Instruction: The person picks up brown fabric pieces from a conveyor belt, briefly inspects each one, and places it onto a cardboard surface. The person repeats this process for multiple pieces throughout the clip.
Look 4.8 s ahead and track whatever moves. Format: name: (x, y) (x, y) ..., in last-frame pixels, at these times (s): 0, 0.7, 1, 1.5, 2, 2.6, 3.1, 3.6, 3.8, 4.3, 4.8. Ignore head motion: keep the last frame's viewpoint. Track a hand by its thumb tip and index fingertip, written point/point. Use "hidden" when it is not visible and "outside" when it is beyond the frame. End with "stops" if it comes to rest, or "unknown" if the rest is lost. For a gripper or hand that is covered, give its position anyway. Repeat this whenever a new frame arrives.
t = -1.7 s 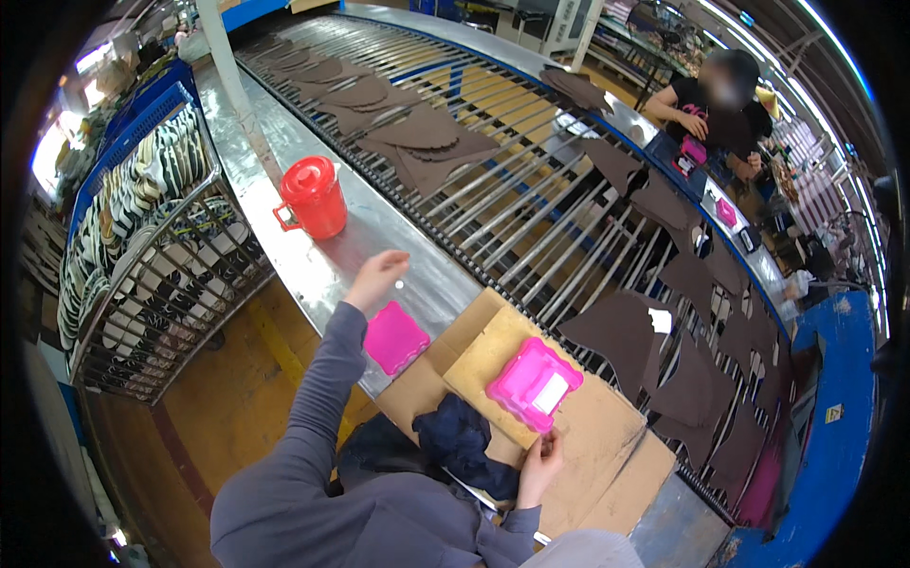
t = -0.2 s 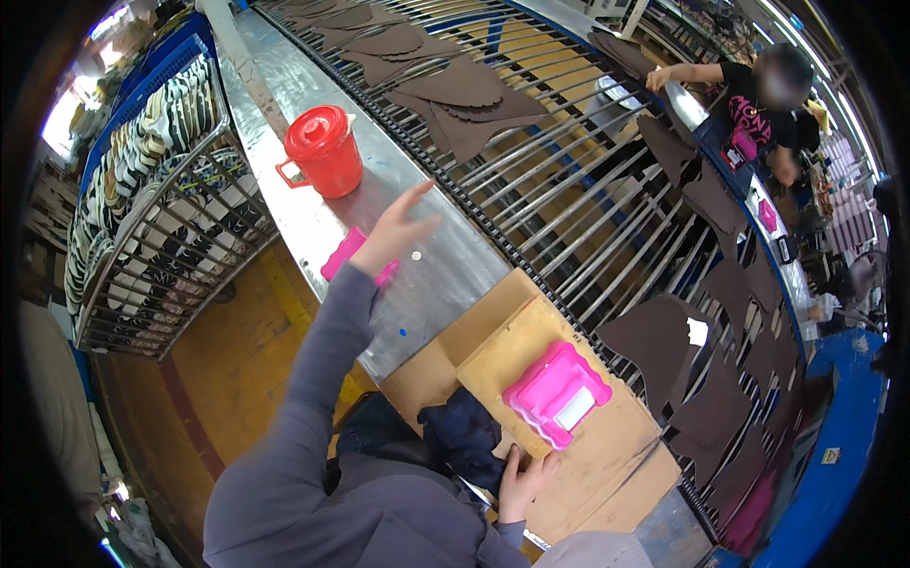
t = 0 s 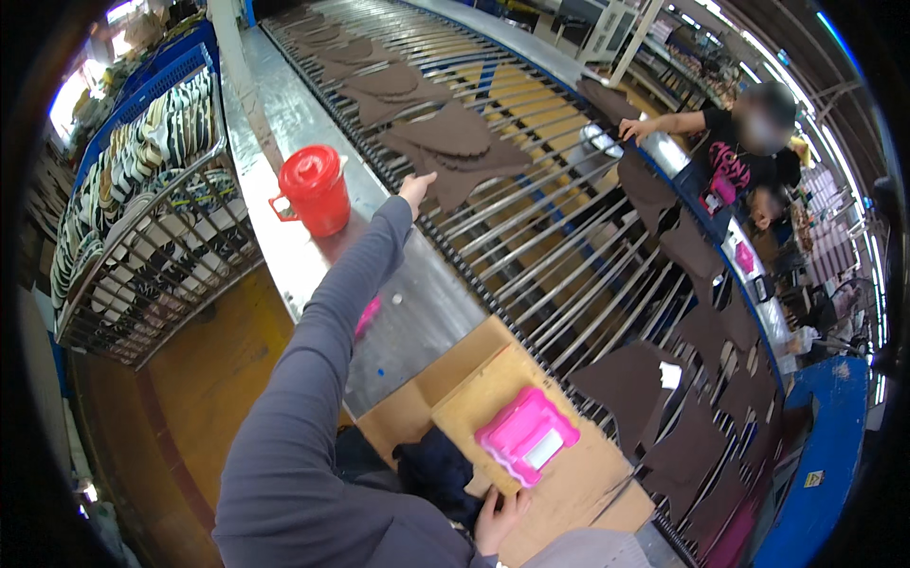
brown fabric piece: (446, 131) (446, 131) (460, 130) (794, 484) (635, 531) (540, 482) (572, 485) (602, 513) (621, 524) (716, 486) (660, 309)
left hand: (429, 173)/(419, 173) (427, 183)/(419, 178) (451, 164)/(462, 161) (568, 303)/(595, 232) (451, 304)/(459, 290) (413, 305)/(410, 291) (459, 345)/(467, 331) (532, 416)/(549, 408) (558, 440)/(572, 431) (673, 431)/(702, 403) (581, 262)/(587, 251)
right hand: (492, 491)/(504, 484) (494, 474)/(501, 466) (495, 481)/(504, 474) (682, 454)/(715, 426) (586, 433)/(604, 406) (552, 431)/(558, 412) (569, 462)/(576, 453) (580, 490)/(589, 486) (598, 509)/(608, 511) (746, 518)/(756, 498) (642, 478)/(658, 461)

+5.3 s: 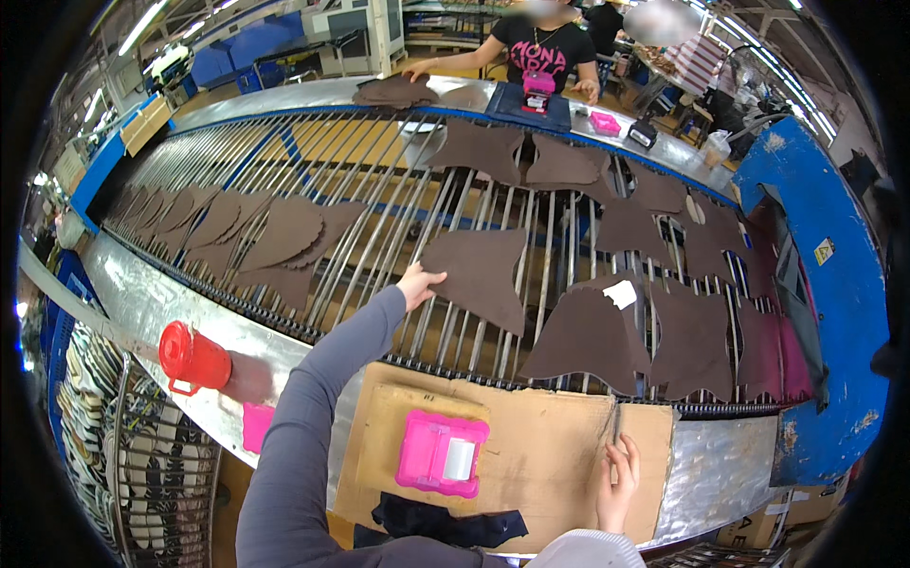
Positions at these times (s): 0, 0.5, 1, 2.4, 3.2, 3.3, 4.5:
brown fabric piece: (284, 233) (284, 233) (309, 238) (328, 415) (433, 469) (441, 471) (525, 328)
left hand: (446, 274)/(444, 258) (353, 272)/(348, 262) (312, 266)/(312, 259) (278, 411)/(281, 397) (342, 426)/(359, 419) (352, 427)/(371, 421) (455, 305)/(475, 280)
right hand: (604, 464)/(607, 450) (613, 467)/(615, 453) (613, 476)/(612, 464) (465, 438)/(442, 422) (524, 456)/(504, 448) (529, 457)/(510, 450) (604, 351)/(600, 324)

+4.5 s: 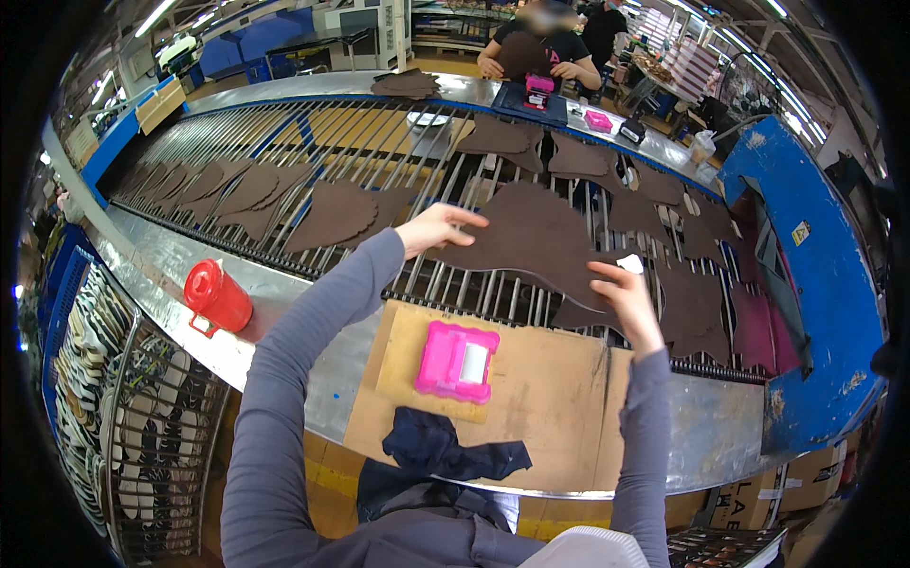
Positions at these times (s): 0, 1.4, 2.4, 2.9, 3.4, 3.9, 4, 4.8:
brown fabric piece: (529, 239) (523, 274) stops
brown fabric piece: (333, 216) (298, 212) (416, 158) (398, 244) (380, 306) (385, 318) (399, 325) (600, 370)
left hand: (468, 245)/(484, 228) (300, 234)/(303, 234) (368, 165)/(369, 133) (357, 285)/(355, 258) (330, 305)/(330, 291) (337, 310)/(339, 296) (349, 313)/(353, 299) (532, 348)/(546, 332)
right hand: (593, 287)/(589, 267) (636, 377)/(635, 366) (509, 183)/(498, 159) (534, 284)/(530, 280) (482, 337)/(488, 330) (489, 346)/(494, 338) (502, 350)/(506, 343) (633, 391)/(637, 382)

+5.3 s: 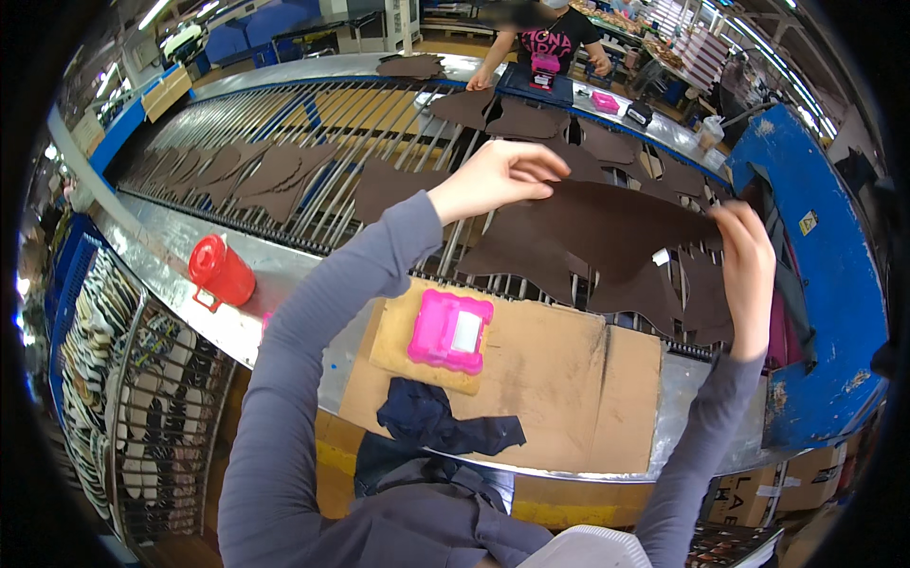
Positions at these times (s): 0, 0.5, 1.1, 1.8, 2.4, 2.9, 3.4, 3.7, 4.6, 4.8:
brown fabric piece: (614, 227) (515, 163) (485, 170) (498, 185) (531, 201) (538, 211) stops
brown fabric piece: (391, 190) (391, 190) (391, 190) (391, 190) (391, 190) (391, 190) (402, 195) (388, 145) (411, 239) (378, 256)
left hand: (549, 200)/(564, 176) (474, 191)/(478, 185) (452, 201)/(455, 199) (476, 210)/(477, 205) (514, 220)/(512, 216) (472, 214)/(459, 208) (381, 217)/(364, 210) (353, 154)/(349, 144) (348, 276)/(348, 266) (320, 284)/(318, 269)
right hand: (726, 231)/(719, 212) (561, 200)/(583, 185) (592, 258)/(607, 250) (590, 300)/(610, 276) (635, 297)/(679, 271) (634, 353)/(651, 324) (614, 377)/(631, 354) (633, 349)/(641, 323) (502, 301)/(512, 280) (473, 302)/(480, 285)

